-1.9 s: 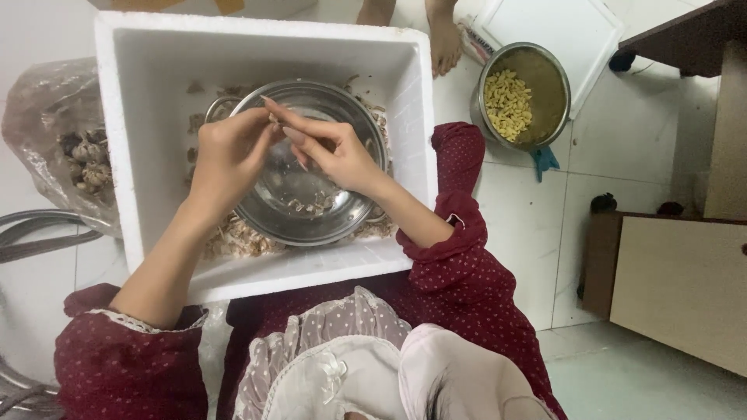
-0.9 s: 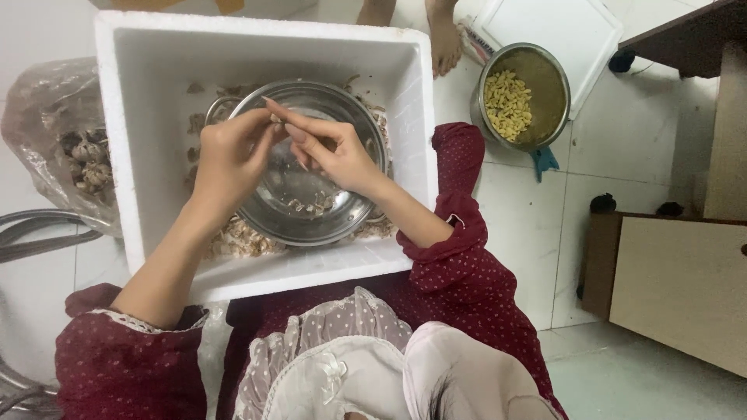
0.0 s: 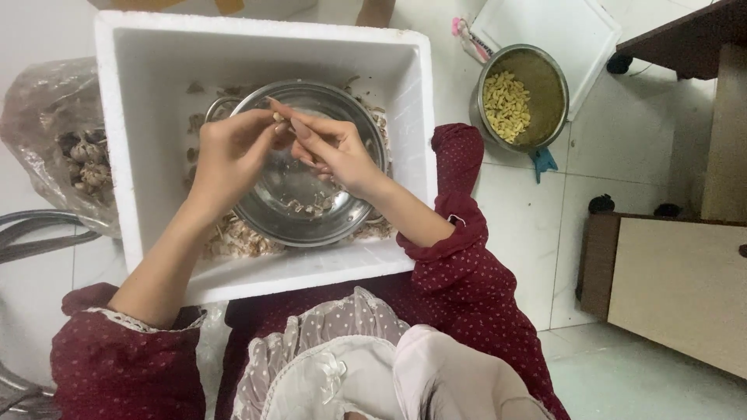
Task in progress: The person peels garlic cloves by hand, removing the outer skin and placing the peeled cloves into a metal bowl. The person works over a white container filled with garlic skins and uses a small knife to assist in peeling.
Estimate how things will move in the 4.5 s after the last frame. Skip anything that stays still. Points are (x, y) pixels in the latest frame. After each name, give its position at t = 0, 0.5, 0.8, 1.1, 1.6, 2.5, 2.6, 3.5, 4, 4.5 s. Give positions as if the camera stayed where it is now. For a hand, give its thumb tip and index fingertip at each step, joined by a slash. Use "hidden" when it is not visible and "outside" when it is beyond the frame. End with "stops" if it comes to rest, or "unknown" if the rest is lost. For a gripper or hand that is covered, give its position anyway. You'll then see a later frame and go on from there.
left hand: (281, 127)/(288, 115) (285, 129)/(287, 113) (283, 121)/(283, 112) (278, 113)/(283, 117) (277, 109)/(284, 120) (262, 104)/(275, 116) (265, 104)/(277, 118) (272, 112)/(289, 120) (278, 111)/(278, 105) (281, 113)/(279, 107)

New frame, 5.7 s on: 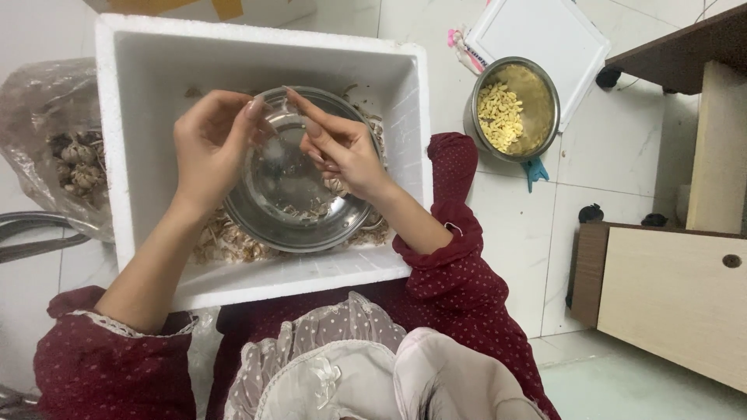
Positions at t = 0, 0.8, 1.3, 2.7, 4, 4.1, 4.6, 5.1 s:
small wooden-handled knife: (314, 128) (318, 118) (323, 119) (327, 133) (543, 78) (510, 64) (362, 72) (309, 114)
garlic clove: (257, 112) (255, 107) (256, 108) (302, 129) hidden hidden hidden hidden
left hand: (261, 102)/(265, 103) (263, 110)/(255, 94) (266, 114)/(255, 96) (298, 137)/(302, 117) (305, 171)/(340, 159) (310, 171)/(334, 162) (331, 145)/(334, 143) (263, 85)/(268, 89)
right hand: (310, 121)/(292, 94) (309, 118)/(299, 89) (315, 116)/(304, 89) (296, 133)/(302, 127) (530, 70)/(538, 60) (495, 61)/(501, 47) (343, 68)/(344, 33) (289, 114)/(281, 62)

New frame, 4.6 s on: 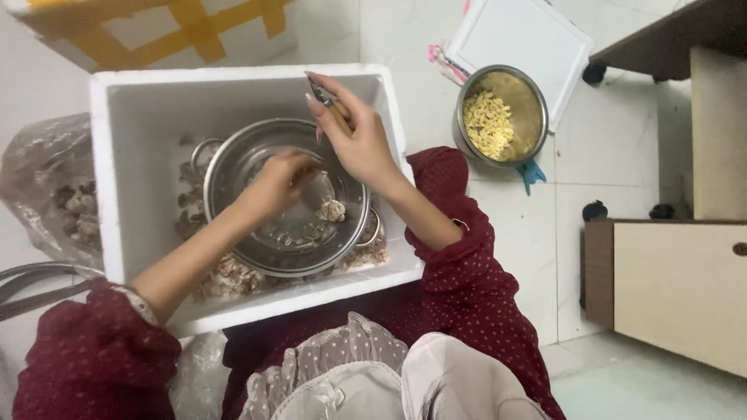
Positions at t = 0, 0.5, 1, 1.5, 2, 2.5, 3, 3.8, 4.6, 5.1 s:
small wooden-handled knife: (331, 107) (281, 154) (284, 169) (280, 177) (278, 180) (277, 177) (285, 171) (290, 171) (284, 177) (283, 181)
garlic clove: hidden (245, 136) (251, 149) (252, 154) (254, 162) (254, 163) (254, 163) (261, 156) (254, 159) (252, 162)
left hand: (316, 175)/(320, 172) (237, 131)/(243, 133) (245, 146)/(245, 131) (256, 164)/(253, 140) (254, 171)/(250, 155) (258, 172)/(254, 156) (260, 170)/(254, 153) (260, 168)/(256, 144) (252, 165)/(251, 146) (252, 171)/(252, 155)
right hand: (312, 107)/(311, 73) (263, 156)/(248, 110) (271, 166)/(252, 131) (276, 177)/(253, 148) (275, 181)/(253, 152) (275, 172)/(252, 148) (287, 164)/(268, 138) (282, 179)/(265, 142) (282, 176)/(257, 151) (281, 177)/(257, 159)

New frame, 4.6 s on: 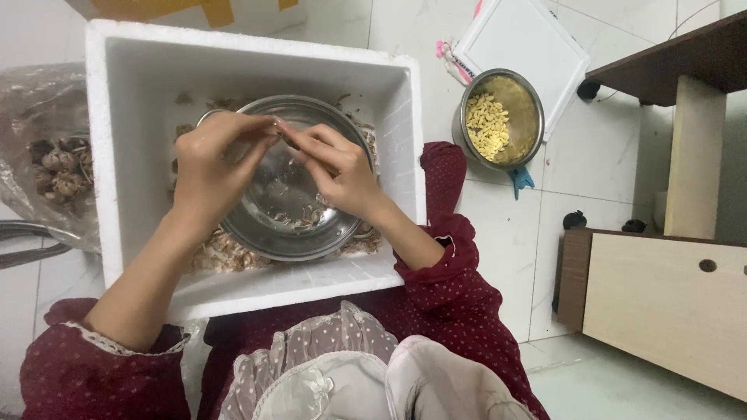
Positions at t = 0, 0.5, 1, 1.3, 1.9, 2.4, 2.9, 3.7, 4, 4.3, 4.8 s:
small wooden-handled knife: (302, 152) (301, 157) (300, 157) (301, 157) (315, 157) (313, 157) (315, 155) (303, 150) (304, 154) (326, 140) (320, 152)
garlic clove: (274, 129) (272, 133) (270, 136) (272, 136) (272, 136) (267, 132) (271, 134) (276, 135) (275, 139) (277, 141) (290, 152)
left hand: (270, 136)/(273, 116) (269, 142)/(273, 125) (270, 144)/(270, 126) (273, 145)/(271, 127) (275, 147)/(276, 124) (273, 140)/(268, 112) (274, 143)/(268, 123) (277, 145)/(276, 122) (280, 152)/(275, 123) (281, 150)/(279, 130) (293, 161)/(294, 147)
right hand: (299, 151)/(280, 122) (298, 152)/(278, 130) (299, 153)/(278, 134) (301, 152)/(279, 133) (296, 146)/(281, 125) (292, 148)/(277, 118) (300, 147)/(281, 125) (294, 154)/(282, 117) (296, 152)/(279, 126) (302, 143)/(299, 128) (291, 152)/(294, 155)

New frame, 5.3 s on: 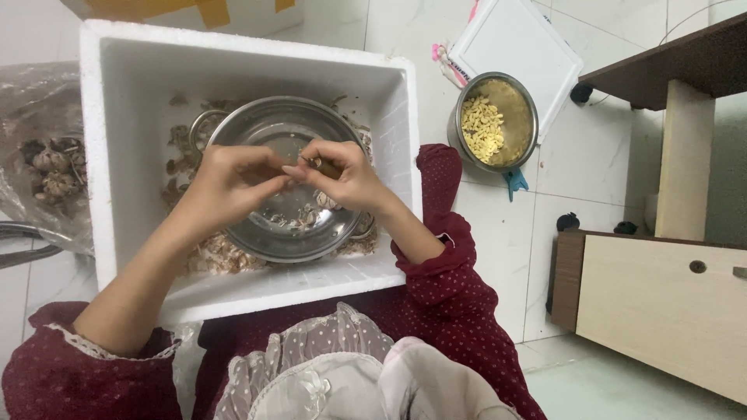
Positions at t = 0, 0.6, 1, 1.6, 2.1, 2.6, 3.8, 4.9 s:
small wooden-handled knife: (319, 166) (300, 160) (303, 162) (307, 167) (310, 166) (295, 156) (294, 154) (323, 138)
garlic clove: (291, 173) (272, 143) (276, 144) (276, 151) (278, 150) (278, 145) (278, 135) (258, 125)
left hand: (293, 185)/(298, 176) (269, 151)/(267, 136) (274, 155)/(271, 141) (279, 165)/(276, 151) (283, 165)/(280, 152) (279, 159)/(281, 152) (280, 131)/(286, 135) (255, 118)/(268, 134)
right hand: (291, 170)/(295, 173) (292, 163)/(273, 124) (290, 158)/(271, 124) (293, 158)/(270, 129) (297, 155)/(273, 132) (302, 149)/(281, 133) (299, 152)/(281, 131) (328, 135)/(307, 110)

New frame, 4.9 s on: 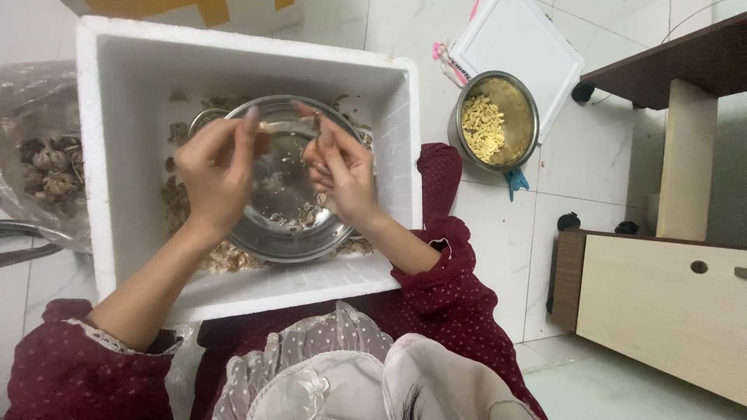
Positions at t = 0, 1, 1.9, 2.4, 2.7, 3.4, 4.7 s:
small wooden-handled knife: (321, 136) (301, 160) (306, 159) (305, 160) (305, 160) (309, 146) (311, 147)
garlic clove: (256, 123) (267, 127) (275, 134) (271, 134) (271, 135) (276, 131) (261, 120)
left hand: (252, 115)/(266, 131) (260, 121)/(265, 130) (264, 122)/(273, 130) (262, 118)/(271, 131) (262, 120)/(271, 134) (270, 120)/(277, 123) (264, 112)/(264, 113)
right hand: (326, 133)/(305, 108) (287, 158)/(271, 122) (295, 150)/(276, 122) (292, 155)/(273, 124) (291, 150)/(269, 120) (303, 140)/(285, 111) (296, 139)/(282, 106)

